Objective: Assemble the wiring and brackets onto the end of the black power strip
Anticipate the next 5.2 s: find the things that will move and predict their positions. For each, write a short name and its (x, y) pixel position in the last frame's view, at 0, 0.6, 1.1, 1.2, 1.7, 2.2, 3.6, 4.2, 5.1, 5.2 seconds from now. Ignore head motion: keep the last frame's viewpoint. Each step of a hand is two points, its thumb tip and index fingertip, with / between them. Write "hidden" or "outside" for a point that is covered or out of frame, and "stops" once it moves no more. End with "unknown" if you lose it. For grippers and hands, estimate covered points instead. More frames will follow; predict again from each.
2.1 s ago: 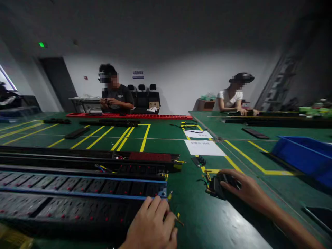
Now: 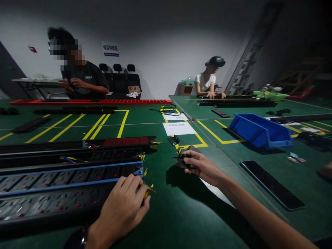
black end bracket with terminal block: (183, 161) (177, 182) (169, 187) (169, 187) (160, 197) (149, 195) stops
black box-shaped cover with hole: (189, 158) (194, 153) stops
left hand: (146, 194)/(146, 193) (146, 195)/(146, 193) (146, 194)/(146, 193) (147, 194)/(146, 193) (151, 201)/(146, 194) (150, 200)/(146, 196) stops
right hand: (183, 160)/(183, 158) (177, 178)/(171, 174) (176, 181)/(173, 177) (177, 180)/(173, 177) (164, 190)/(162, 189) (155, 187)/(154, 185) stops

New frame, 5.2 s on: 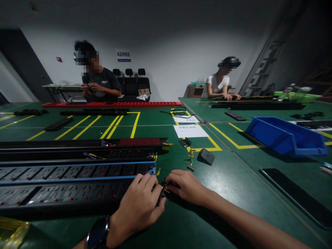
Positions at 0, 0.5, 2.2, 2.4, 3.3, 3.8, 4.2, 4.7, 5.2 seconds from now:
short yellow-green wire: (191, 163) (191, 163) (191, 163) (191, 163) (190, 164) (186, 170) (184, 169) (192, 167) (182, 185)
left hand: (162, 197)/(160, 194) (162, 197)/(160, 194) (163, 196)/(159, 193) (162, 194)/(159, 193) (161, 194)/(161, 192) (162, 195)/(161, 192) (162, 194)/(161, 192) (161, 192)/(159, 191) (161, 191)/(164, 188)

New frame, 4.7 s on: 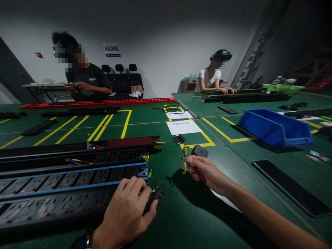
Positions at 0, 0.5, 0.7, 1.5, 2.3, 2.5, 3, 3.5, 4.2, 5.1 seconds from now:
short yellow-green wire: (185, 166) (174, 188) (181, 200) (188, 212) (169, 223) (171, 223) (172, 223) (170, 230) (171, 222) (143, 198)
left hand: (152, 197)/(151, 195) (150, 197)/(154, 193) (156, 211)/(161, 205) (153, 207)/(159, 203) (164, 221)/(165, 224) (164, 223)/(165, 224) (164, 223)/(167, 226) (172, 230)/(165, 229) (166, 227)/(168, 223) (137, 184)/(137, 187)
right hand: (185, 159)/(191, 168) (178, 189)/(185, 196) (175, 184)/(181, 193) (173, 198)/(179, 203) (172, 236)/(175, 228) (169, 229)/(177, 225) (174, 230)/(180, 224) (175, 240)/(179, 229) (179, 231)/(181, 220) (176, 174)/(182, 186)

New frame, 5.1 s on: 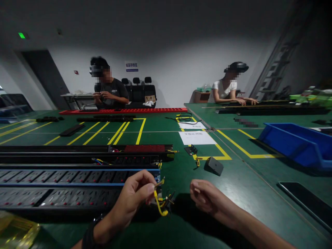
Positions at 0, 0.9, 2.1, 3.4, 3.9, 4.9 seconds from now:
left hand: (155, 185)/(153, 188) (155, 180)/(157, 183) (164, 181)/(164, 180) stops
right hand: (190, 182)/(195, 196) (187, 190)/(190, 201) (185, 198)/(188, 205) (188, 190)/(190, 198) (188, 190)/(190, 198) unknown

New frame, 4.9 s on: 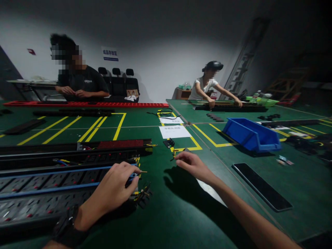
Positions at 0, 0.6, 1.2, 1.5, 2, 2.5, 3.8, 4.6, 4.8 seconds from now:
black box-shaped cover with hole: (187, 154) (190, 155) (193, 151) (191, 153) (188, 158) stops
black end bracket with terminal block: hidden (187, 154) (194, 149) (188, 152) (196, 144) (194, 143) (168, 177) (164, 173) (156, 173)

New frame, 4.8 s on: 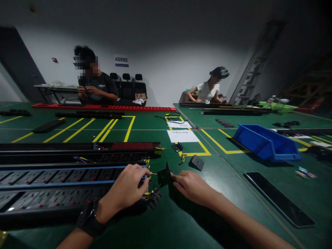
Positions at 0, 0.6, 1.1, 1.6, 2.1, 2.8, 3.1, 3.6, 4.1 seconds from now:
black end bracket with terminal block: (165, 175) (156, 179) (153, 175) stops
right hand: (176, 182)/(171, 181) (167, 186)/(161, 183) (167, 188)/(155, 180) (168, 188)/(154, 179) (168, 186)/(161, 181) (168, 186)/(159, 183) (168, 186)/(158, 182) (184, 160)/(181, 158) (186, 162)/(184, 159)

